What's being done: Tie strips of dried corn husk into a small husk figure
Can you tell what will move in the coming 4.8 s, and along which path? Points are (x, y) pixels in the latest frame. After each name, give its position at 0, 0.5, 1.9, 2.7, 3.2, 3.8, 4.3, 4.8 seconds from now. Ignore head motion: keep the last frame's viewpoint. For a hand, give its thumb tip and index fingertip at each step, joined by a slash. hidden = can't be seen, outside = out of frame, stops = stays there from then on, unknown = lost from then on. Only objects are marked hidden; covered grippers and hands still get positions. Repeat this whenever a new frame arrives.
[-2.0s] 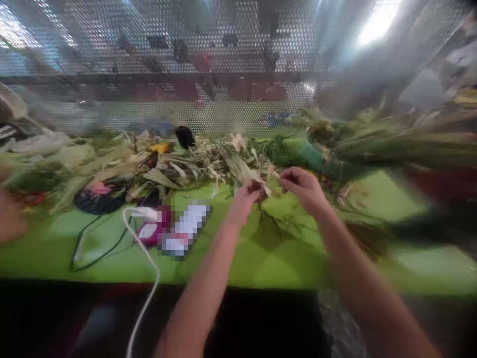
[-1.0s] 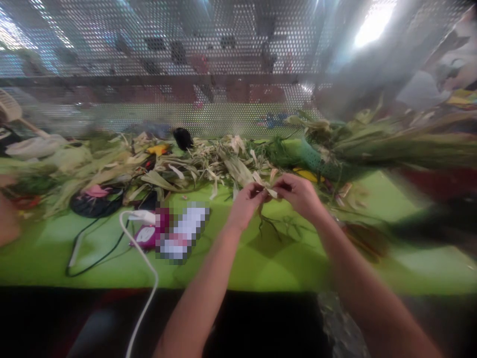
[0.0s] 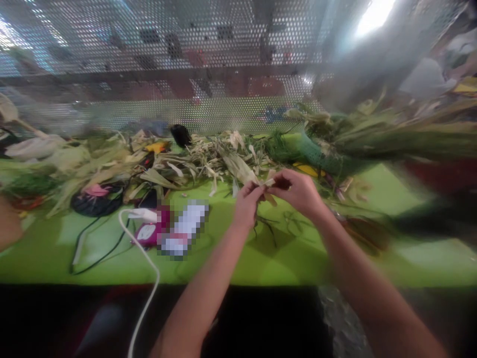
right hand: (268, 190)/(272, 188) (269, 189)/(269, 188) (263, 186)/(271, 184) (266, 186)/(270, 179) (274, 182)/(273, 181) (269, 182)/(272, 181) stops

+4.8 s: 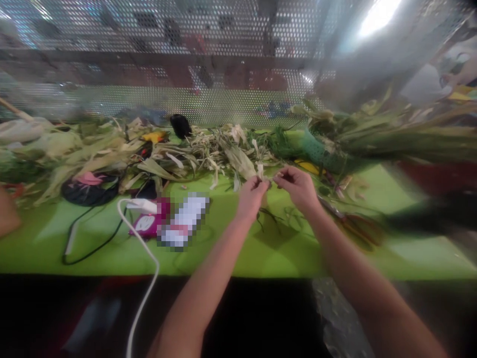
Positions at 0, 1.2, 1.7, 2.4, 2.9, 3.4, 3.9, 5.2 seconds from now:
small corn husk figure: (267, 185) (254, 187) (267, 188) (253, 182) (246, 185) (251, 184) (258, 182) (263, 182)
thin green tying thread: (294, 219) (304, 205) (286, 188) (278, 170) (258, 194) (285, 175) (268, 177) (273, 182)
right hand: (273, 178)/(276, 178) (308, 197)/(306, 196) (293, 180)/(294, 174) (301, 166)/(300, 167) (269, 191)/(268, 193) unknown

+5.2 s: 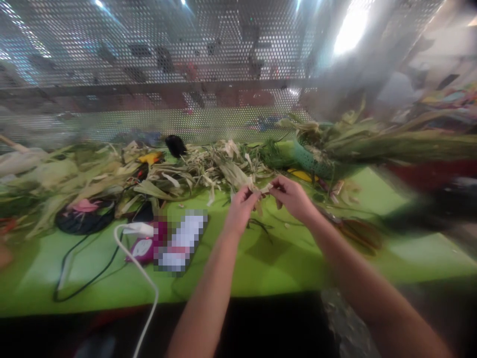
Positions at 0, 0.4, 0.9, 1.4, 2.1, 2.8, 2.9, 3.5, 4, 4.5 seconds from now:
thin green tying thread: (268, 195) (264, 194) (269, 195) (263, 198) (266, 199) (265, 199) (273, 196) (259, 198) (270, 200) (261, 197)
left hand: (261, 192)/(261, 192) (257, 191)/(256, 192) (268, 200)/(266, 201) (257, 190)/(254, 191) (260, 194)/(261, 191) (265, 201)/(262, 204) (269, 202)/(266, 202) (257, 192)/(254, 193) (263, 195)/(260, 193) (257, 192)/(254, 195)
right hand: (267, 190)/(270, 191) (265, 194)/(268, 193) (269, 191)/(270, 191) (264, 197)/(262, 199) (269, 192)/(269, 194) (268, 194)/(266, 197) (271, 191)/(271, 193) (262, 200)/(259, 203) (269, 189)/(268, 189) (265, 196)/(261, 199)

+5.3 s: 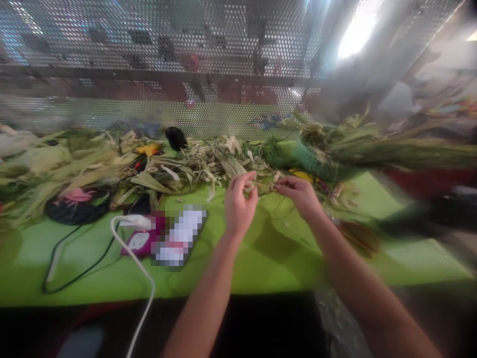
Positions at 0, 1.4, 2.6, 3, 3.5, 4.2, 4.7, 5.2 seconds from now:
small corn husk figure: (262, 189) (264, 202) (262, 202) (262, 203) (263, 203) (261, 199) stops
thin green tying thread: (274, 192) (269, 202) (266, 198) (266, 200) (266, 199) (265, 194) stops
left hand: (255, 189)/(257, 175) (265, 205)/(264, 203) (263, 199)/(261, 196) (262, 201)/(259, 197) (258, 202)/(263, 198) (258, 194)/(263, 195) stops
right hand: (274, 187)/(275, 188) (267, 197)/(267, 199) (269, 197)/(267, 198) (268, 201)/(267, 203) (266, 203)/(261, 198) (264, 197)/(259, 193) (267, 195)/(266, 193) (264, 191)/(266, 193)

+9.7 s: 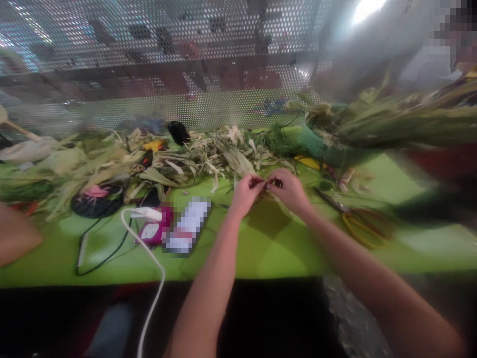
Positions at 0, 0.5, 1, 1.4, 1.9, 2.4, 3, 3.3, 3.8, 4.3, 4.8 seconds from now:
left hand: (265, 184)/(262, 183) (267, 187)/(261, 184) (264, 184)/(263, 183) (264, 184)/(263, 184) (265, 188)/(262, 183) (263, 186)/(266, 184) (264, 186)/(264, 185) (264, 186)/(264, 183) (263, 183)/(265, 183) (254, 178)/(255, 178) (257, 178)/(257, 179)

